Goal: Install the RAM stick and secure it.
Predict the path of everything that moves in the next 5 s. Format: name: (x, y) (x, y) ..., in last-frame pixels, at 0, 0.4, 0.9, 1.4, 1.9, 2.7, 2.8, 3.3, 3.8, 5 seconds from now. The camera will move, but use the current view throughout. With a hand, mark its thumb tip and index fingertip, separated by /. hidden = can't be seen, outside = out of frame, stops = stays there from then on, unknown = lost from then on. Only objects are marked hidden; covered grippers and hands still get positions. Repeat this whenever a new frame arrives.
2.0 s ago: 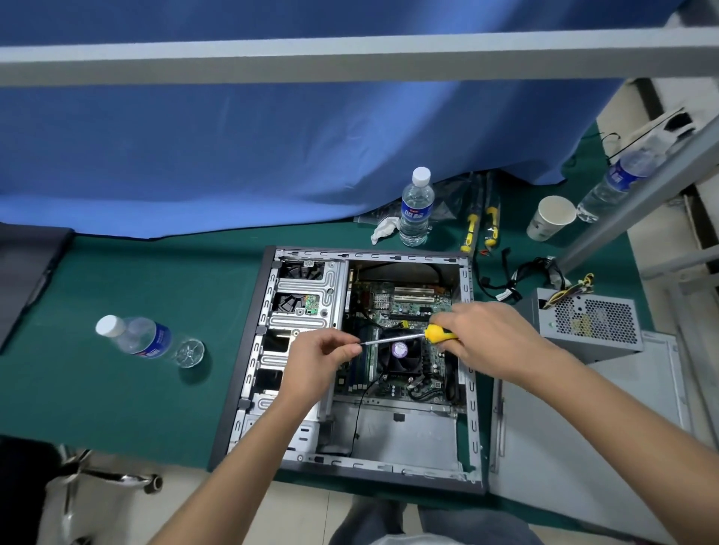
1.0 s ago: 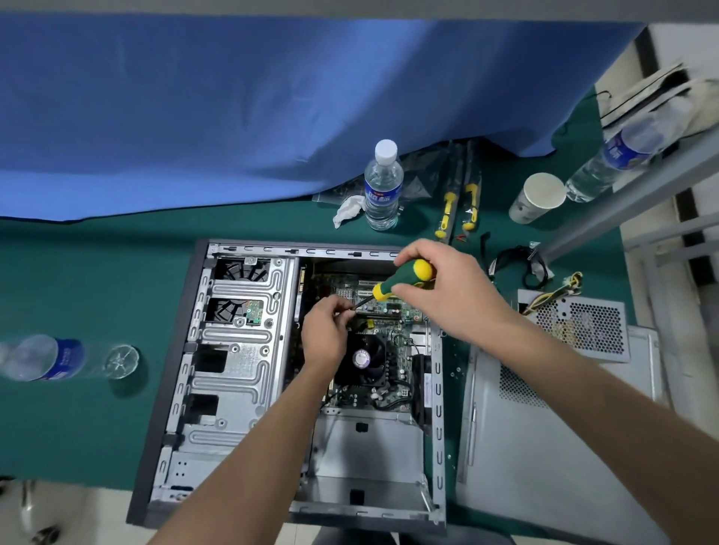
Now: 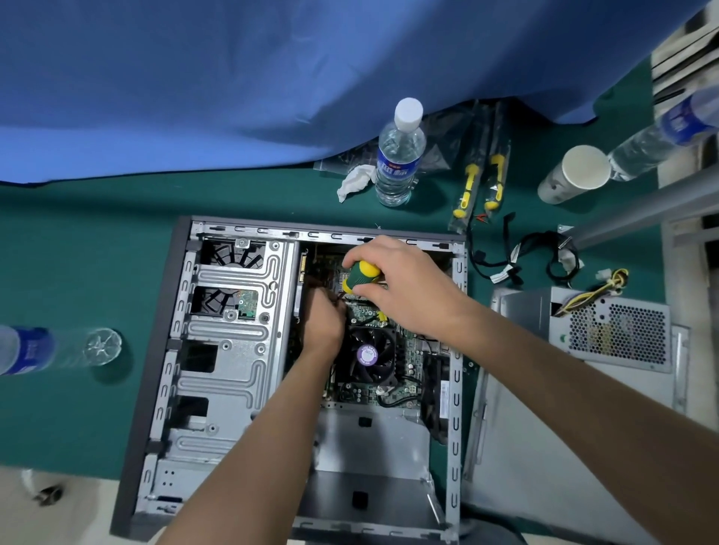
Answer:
green and yellow screwdriver: (355, 279) (350, 282) (353, 281) (341, 290) (335, 300) (328, 298) (329, 299) (334, 300) (334, 294) (337, 300)
left hand: (337, 301)/(333, 302) (338, 301)/(334, 302) (342, 305)/(333, 301) (338, 342)/(328, 304) (261, 332)/(253, 294) (260, 337)/(253, 296) stops
right hand: (354, 287)/(343, 265) (350, 288)/(334, 262) (361, 277)/(334, 263) (321, 273)/(343, 256) (318, 276)/(337, 264) (304, 271)/(325, 264) (300, 277)/(322, 258) (314, 277)/(335, 259) (329, 282)/(322, 260) (319, 268)/(356, 274)

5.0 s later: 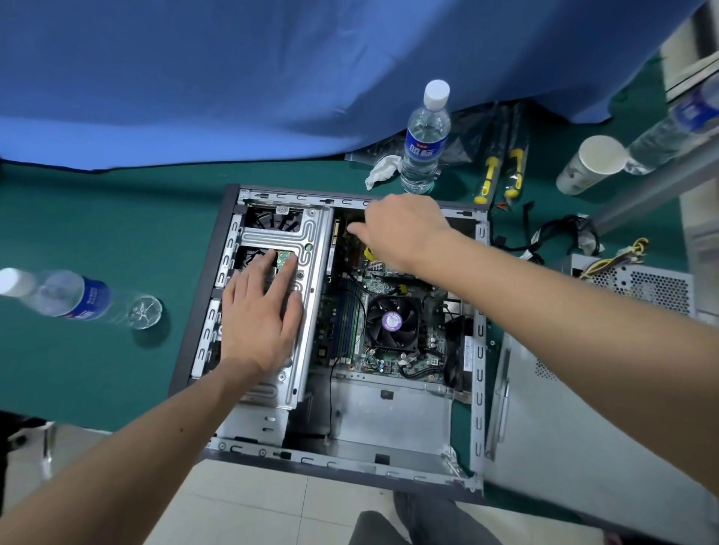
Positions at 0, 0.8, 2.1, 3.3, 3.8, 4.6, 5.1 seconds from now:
green and yellow screwdriver: (370, 254) (367, 261) (369, 254) (364, 259) (368, 262) (478, 293) (519, 409)
left hand: (292, 290)/(288, 258) (293, 291)/(287, 258) (293, 290)/(288, 257) (292, 290)/(288, 257) (292, 292)/(287, 259) (293, 289)/(284, 256) (321, 311)/(299, 271)
right hand: (355, 223)/(388, 230) (354, 231)/(376, 235) (370, 239)/(370, 233) (354, 237)/(383, 240) (351, 238)/(390, 244) (491, 323)/(492, 309) (499, 428)/(500, 430)

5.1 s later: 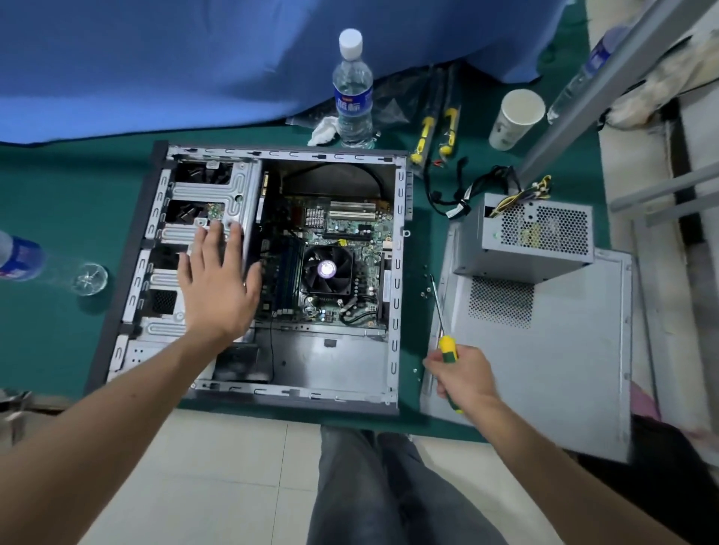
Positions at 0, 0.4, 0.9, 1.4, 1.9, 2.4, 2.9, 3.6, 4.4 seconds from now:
green and yellow screwdriver: (447, 347) (428, 360) (429, 362) (431, 368) (456, 337) (389, 293) (329, 307) (350, 319) (350, 325)
left hand: (253, 262)/(230, 224) (253, 266)/(229, 227) (255, 269)/(232, 227) (256, 270)/(231, 228) (262, 275)/(234, 230) (298, 303)/(298, 278) (290, 331)/(291, 321) (236, 308)/(232, 299) (245, 326)/(243, 319)
right hand: (430, 366)/(431, 367) (416, 367)/(420, 373) (416, 368)/(423, 374) (415, 372)/(421, 379) (438, 336)/(440, 350) (353, 309)/(358, 311) (286, 326)/(296, 327) (332, 321)/(363, 339) (352, 332)/(368, 335)

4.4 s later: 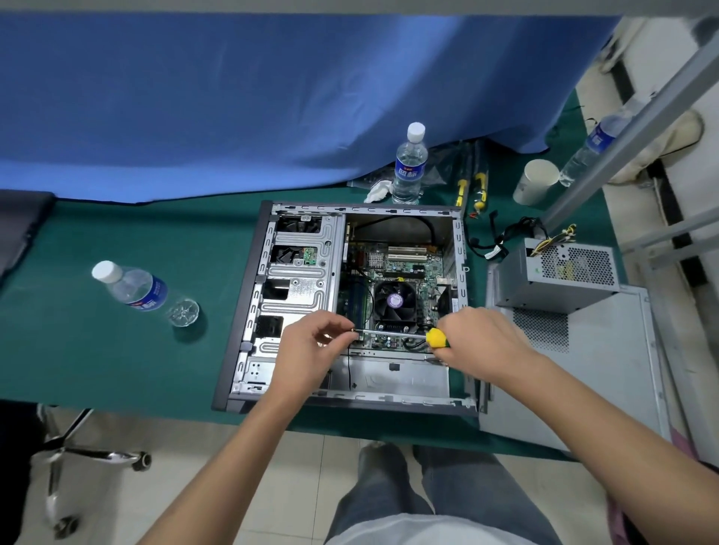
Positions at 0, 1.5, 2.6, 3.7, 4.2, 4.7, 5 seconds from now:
green and yellow screwdriver: (436, 338) (394, 337) (387, 332) (367, 318) (364, 322) (360, 325) (359, 327)
left hand: (353, 339)/(353, 333) (367, 352)/(366, 347) (370, 356)/(374, 354) (309, 330)/(313, 314) (312, 333)/(302, 307) stops
right hand: (438, 344)/(451, 346) (391, 334)/(397, 333) (388, 331)/(387, 328) (365, 313)/(366, 307) (354, 314)/(365, 319) (352, 314)/(361, 317) (368, 319)/(353, 314)

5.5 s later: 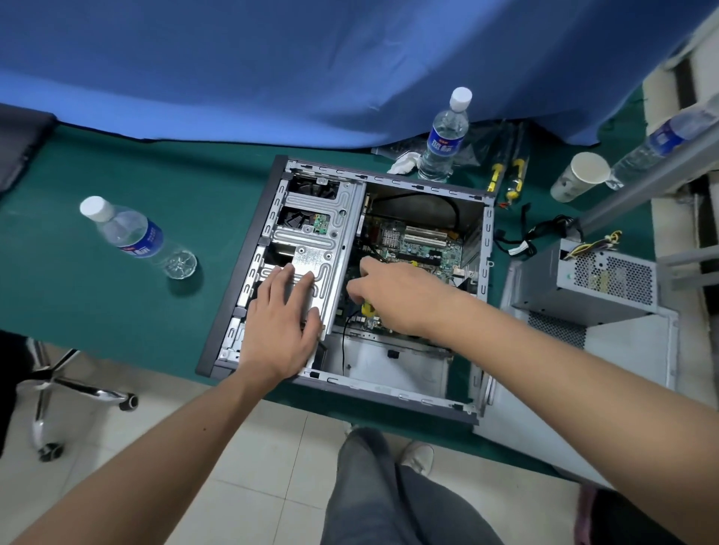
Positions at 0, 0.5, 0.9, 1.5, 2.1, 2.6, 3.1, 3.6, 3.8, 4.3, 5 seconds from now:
green and yellow screwdriver: (367, 309) (369, 311) (378, 308) (376, 310) hidden hidden (374, 314) (377, 299) (378, 311) (380, 301) hidden
right hand: (381, 296)/(363, 296) (385, 296)/(374, 301) (387, 301)/(373, 292) (386, 291)/(383, 295) (364, 295)/(382, 294) (355, 296)/(374, 293) (366, 296)/(380, 291) (376, 298)/(374, 283) (394, 298)/(385, 298) (374, 297)/(390, 295) (368, 292)/(383, 282)

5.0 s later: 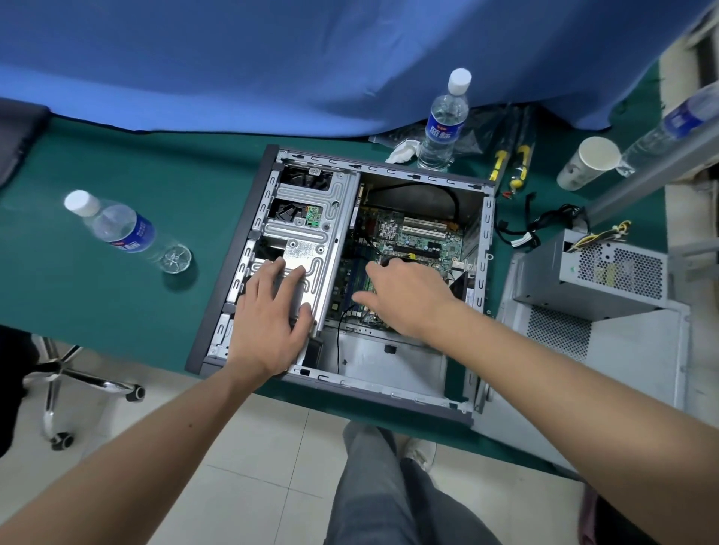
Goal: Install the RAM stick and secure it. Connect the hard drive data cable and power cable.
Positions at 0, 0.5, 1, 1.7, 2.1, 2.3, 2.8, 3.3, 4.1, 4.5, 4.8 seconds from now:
green and yellow screwdriver: hidden hidden (375, 297) (370, 290) (382, 304) (387, 311) (338, 313) (276, 266) (275, 258) stops
left hand: (303, 302)/(296, 271) (304, 303)/(297, 271) (303, 301)/(297, 270) (305, 303)/(299, 271) (306, 302)/(299, 271) (303, 302)/(297, 271) (335, 309)/(337, 340) (278, 273)/(264, 278) (339, 300)/(340, 259) (332, 306)/(340, 266) (333, 305)/(342, 267)
right hand: (359, 287)/(376, 277) (348, 299)/(369, 293) (357, 294)/(388, 295) (366, 284)/(390, 292) (368, 292)/(388, 297) (397, 284)/(411, 299) (345, 343)/(353, 331) (396, 371)/(401, 357) (401, 368)/(408, 373) (396, 363)/(394, 359) (514, 363)/(512, 358)

